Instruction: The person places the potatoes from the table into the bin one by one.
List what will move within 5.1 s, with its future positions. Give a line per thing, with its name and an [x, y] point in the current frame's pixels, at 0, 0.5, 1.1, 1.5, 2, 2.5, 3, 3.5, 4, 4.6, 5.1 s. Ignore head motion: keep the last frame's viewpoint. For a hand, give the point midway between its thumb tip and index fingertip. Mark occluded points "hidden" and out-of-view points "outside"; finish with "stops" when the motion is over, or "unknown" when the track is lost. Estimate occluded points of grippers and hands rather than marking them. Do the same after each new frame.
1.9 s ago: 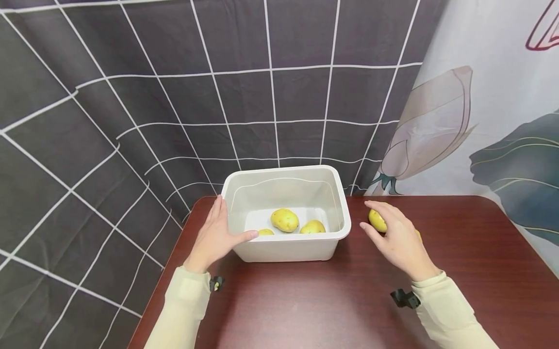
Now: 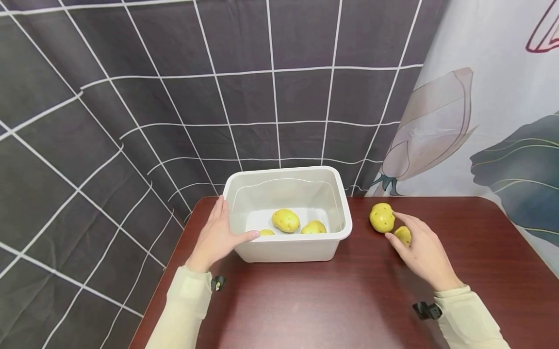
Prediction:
right hand: [396, 225] [398, 228] [400, 230] [402, 232] [404, 234] [402, 235] [403, 236] [405, 238] stops

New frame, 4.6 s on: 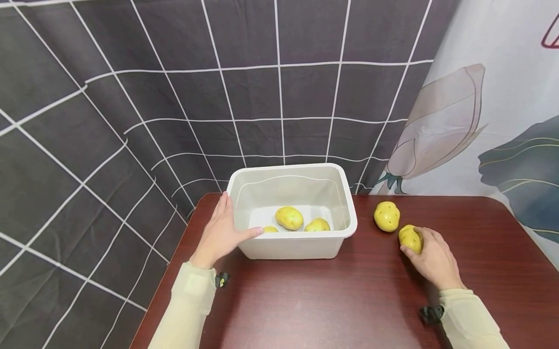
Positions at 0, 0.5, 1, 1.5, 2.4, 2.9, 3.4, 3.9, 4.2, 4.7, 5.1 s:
large lumpy yellow potato: [411, 238] [410, 239] [411, 239] [412, 238] [415, 236] [414, 234] [414, 232] [413, 231] [414, 229] [413, 226] [411, 223]
right hand: [415, 239] [414, 238] [415, 239] [418, 238] [423, 236] [422, 235] [423, 233] [422, 232] [423, 230] [422, 226] [420, 223]

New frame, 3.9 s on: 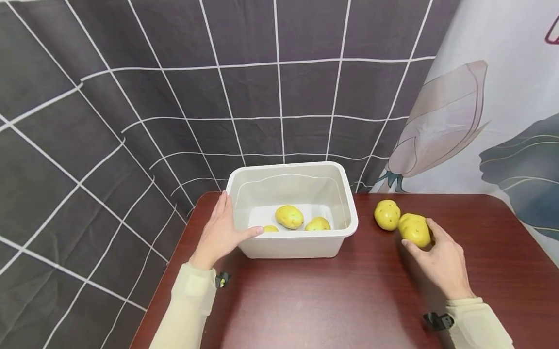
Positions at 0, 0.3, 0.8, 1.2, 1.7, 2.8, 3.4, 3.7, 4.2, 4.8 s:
large lumpy yellow potato: [414, 230] [415, 228] [414, 225] [412, 222] [408, 219] [396, 214] [391, 210] [387, 210] [381, 208] [371, 206]
right hand: [423, 231] [424, 228] [423, 225] [421, 222] [417, 220] [404, 214] [399, 213] [394, 212] [389, 210] [379, 209]

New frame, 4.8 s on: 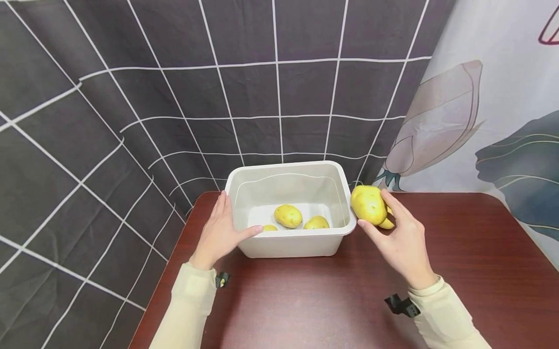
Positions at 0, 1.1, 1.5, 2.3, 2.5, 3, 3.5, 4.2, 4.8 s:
large lumpy yellow potato: [369, 205] [350, 204] [345, 204] [333, 202] [330, 202] [322, 204] [317, 207] [296, 225] [296, 225]
right hand: [376, 208] [358, 207] [352, 206] [340, 205] [337, 205] [329, 206] [322, 209] [326, 212] [341, 207]

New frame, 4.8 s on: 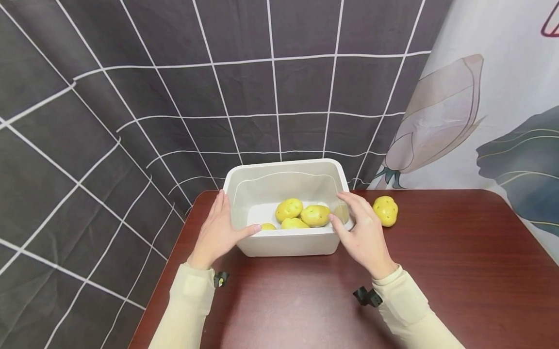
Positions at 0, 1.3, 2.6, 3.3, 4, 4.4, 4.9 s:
right hand: [339, 206] [366, 201] [380, 206] [384, 206] [385, 205] stops

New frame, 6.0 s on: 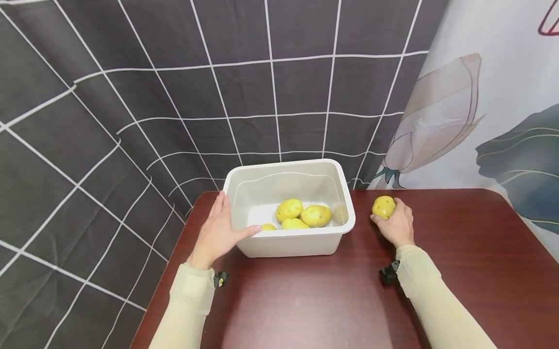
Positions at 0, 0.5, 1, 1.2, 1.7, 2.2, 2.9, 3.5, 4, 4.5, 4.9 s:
round yellow potato with dark spots: [383, 207] [384, 208] [385, 208] [384, 208] [386, 206] [387, 204] [387, 200] [385, 199] [384, 197] [381, 194] [379, 194]
right hand: [391, 207] [392, 209] [392, 210] [392, 210] [394, 206] [395, 204] [395, 199] [393, 199] [392, 197] [388, 195] [385, 195]

